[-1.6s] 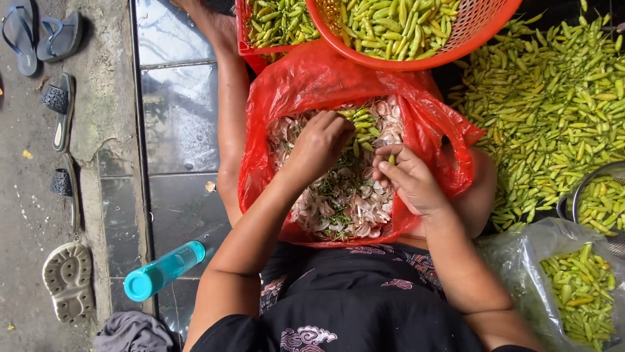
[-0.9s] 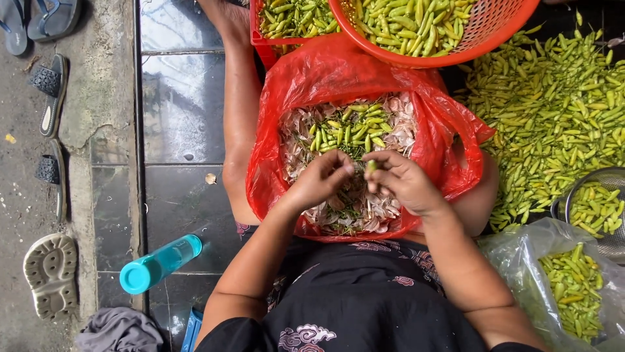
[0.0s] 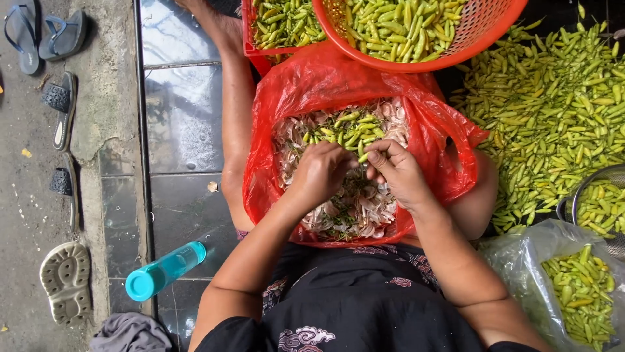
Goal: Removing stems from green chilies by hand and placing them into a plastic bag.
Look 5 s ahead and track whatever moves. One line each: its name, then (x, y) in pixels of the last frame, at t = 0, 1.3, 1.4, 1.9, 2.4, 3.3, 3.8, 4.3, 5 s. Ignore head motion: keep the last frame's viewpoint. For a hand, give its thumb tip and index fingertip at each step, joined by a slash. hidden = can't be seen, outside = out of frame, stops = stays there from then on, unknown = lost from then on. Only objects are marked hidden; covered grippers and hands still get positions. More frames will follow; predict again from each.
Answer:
bunch of green chilies: hidden (383, 156) (378, 159) (370, 180) (385, 178) (380, 175) (369, 171) (368, 186) (361, 186)
left hand: (354, 163)/(350, 163) (354, 139)/(347, 140) (352, 154)/(346, 156) (341, 174)/(342, 177) (364, 134)/(364, 135) (342, 130)/(338, 122) (335, 157)/(339, 162) (322, 160)/(324, 166) (330, 171)/(325, 173)
right hand: (372, 153)/(368, 146) (369, 153)/(371, 141) (362, 157)/(365, 146) (351, 188)/(352, 178) (387, 170)/(381, 163) (377, 164)/(374, 158) (350, 165)/(349, 160) (365, 172)/(359, 168) (343, 187)/(341, 182)

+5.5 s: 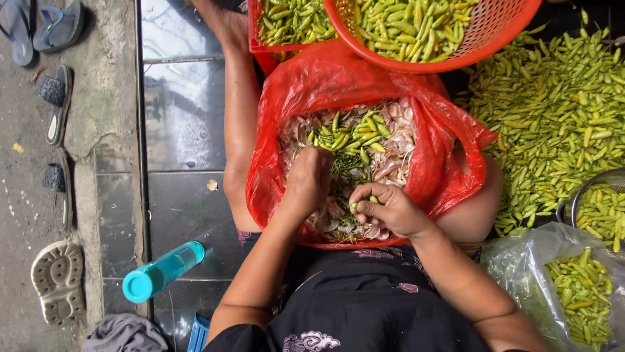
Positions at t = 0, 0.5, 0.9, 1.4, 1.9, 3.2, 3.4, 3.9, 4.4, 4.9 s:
bunch of green chilies: (372, 200) (386, 192) (375, 176) (376, 195) (390, 179) (380, 182) (373, 177) (378, 186) (364, 191) (374, 197)
left hand: (329, 158)/(330, 158) (335, 141)/(330, 134) (350, 168)/(347, 165) (351, 187)/(352, 187) (334, 144)/(329, 138) (334, 155)/(328, 154) (343, 174)/(336, 174) (345, 190)/(347, 192) (341, 181)/(339, 181) (342, 169)/(343, 167)
right hand: (358, 200)/(352, 200) (383, 183)/(371, 175) (363, 168)/(361, 159) (364, 176)/(360, 177) (388, 164)/(382, 161) (377, 161)/(369, 162) (361, 170)/(361, 164) (372, 165)/(368, 173) (355, 188)/(354, 189) (366, 191)/(357, 187)

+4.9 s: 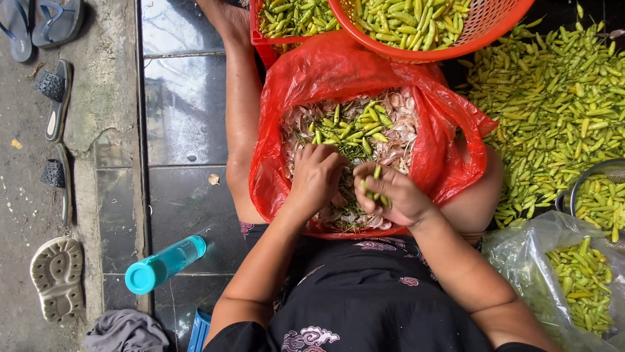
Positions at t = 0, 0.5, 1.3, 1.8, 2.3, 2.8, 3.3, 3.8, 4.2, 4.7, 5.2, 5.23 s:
bunch of green chilies: (375, 190) (383, 187) (372, 178) (370, 183) (375, 181) (369, 169) (379, 181) (370, 187) (365, 199) (378, 186) (367, 190) (366, 190)
left hand: (343, 162)/(344, 159) (346, 134)/(342, 128) (354, 177)/(349, 177) (348, 178)/(348, 185) (323, 150)/(321, 143) (340, 177)/(338, 175) (342, 193)/(340, 193) (333, 184)/(328, 188) (329, 178)/(323, 181) (326, 144)/(312, 143) (321, 168)/(320, 156) (323, 172)/(321, 160)
right hand: (367, 184)/(358, 180) (376, 173)/(367, 169) (359, 185)/(360, 177) (354, 191)/(358, 185) (365, 189)/(358, 173) (359, 175)/(356, 164) (372, 162)/(368, 164) (361, 177)/(356, 178) (356, 197)/(353, 198) (376, 166)/(370, 172) (361, 169)/(352, 170) (359, 169)/(350, 170)

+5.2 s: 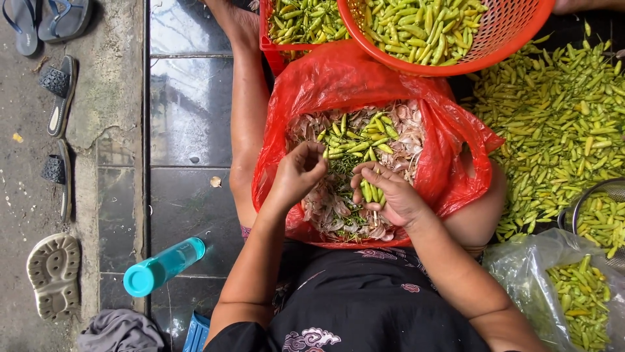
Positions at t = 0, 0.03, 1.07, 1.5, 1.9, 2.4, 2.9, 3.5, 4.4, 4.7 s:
bunch of green chilies: (372, 191) (371, 191) (380, 185) (374, 187) (368, 179) (370, 187) (436, 73) hidden hidden hidden
left hand: (327, 168)/(326, 156) (329, 171)/(328, 159) (342, 180)/(338, 172) (321, 154)/(314, 151) (345, 184)/(342, 181) (353, 197)/(350, 198) (320, 156)/(315, 151) (327, 161)/(323, 160) (344, 184)/(340, 175) (326, 135)/(317, 128)
right hand: (366, 170)/(357, 171) (365, 170)/(356, 171) (377, 168)/(371, 173) (377, 159)/(360, 171) (353, 175)/(354, 170) (362, 172)/(360, 176) (425, 56)/(427, 54) (376, 116)/(378, 105) (371, 158)/(363, 160) (371, 162)/(364, 158)

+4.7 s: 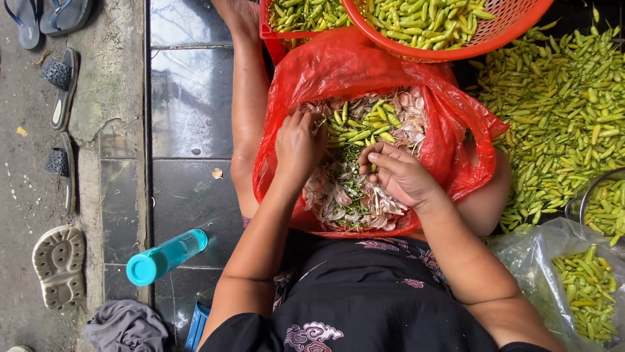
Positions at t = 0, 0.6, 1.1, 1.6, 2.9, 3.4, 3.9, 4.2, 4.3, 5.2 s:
bunch of green chilies: (374, 166) hidden hidden (372, 166) (391, 157) (386, 162) (379, 172) (373, 172) (372, 173) (381, 174)
left hand: (327, 128)/(318, 121) (322, 148)/(320, 142) (336, 172)/(334, 169) (314, 152)/(325, 142) (345, 144)/(345, 139) (342, 143)/(339, 137) (347, 173)/(346, 170) (343, 169)/(338, 172) (341, 168)/(336, 171) (329, 149)/(326, 142)
right hand: (373, 157)/(365, 152) (362, 158)/(357, 152) (352, 163)/(347, 159) (374, 161)/(368, 154) (397, 147)/(388, 144) (389, 149)/(382, 147) (360, 170)/(358, 164) (354, 176)/(355, 168) (352, 177)/(354, 169) (377, 161)/(371, 161)

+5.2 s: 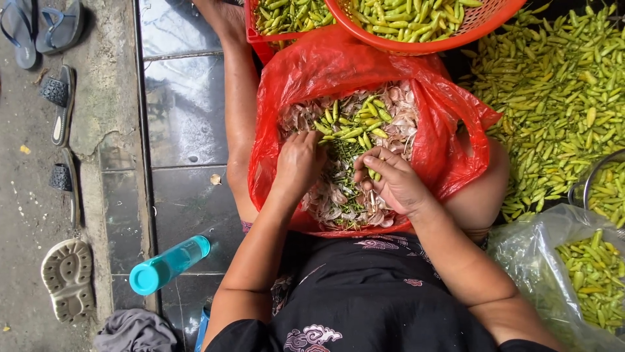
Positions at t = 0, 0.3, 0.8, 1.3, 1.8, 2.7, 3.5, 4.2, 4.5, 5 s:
bunch of green chilies: (374, 173) (368, 175) (350, 173) (375, 168) (369, 169) (373, 187) (388, 163) (406, 162) (415, 158) (381, 164)
left hand: (322, 150)/(319, 143) (313, 153)/(308, 147) (318, 159)/(321, 168) (314, 154)/(315, 147) (317, 150)/(312, 141) (381, 131)/(381, 127) (361, 169)/(361, 183) (360, 169)/(359, 168) (368, 144)/(367, 142) (351, 148)/(353, 153)
right hand: (369, 159)/(363, 160) (360, 161)/(355, 160) (337, 175)/(338, 166) (379, 158)/(370, 158) (370, 156)/(361, 155) (370, 168)/(359, 176) (372, 161)/(370, 157) (408, 145)/(402, 146) (425, 136)/(410, 139) (362, 170)/(366, 153)

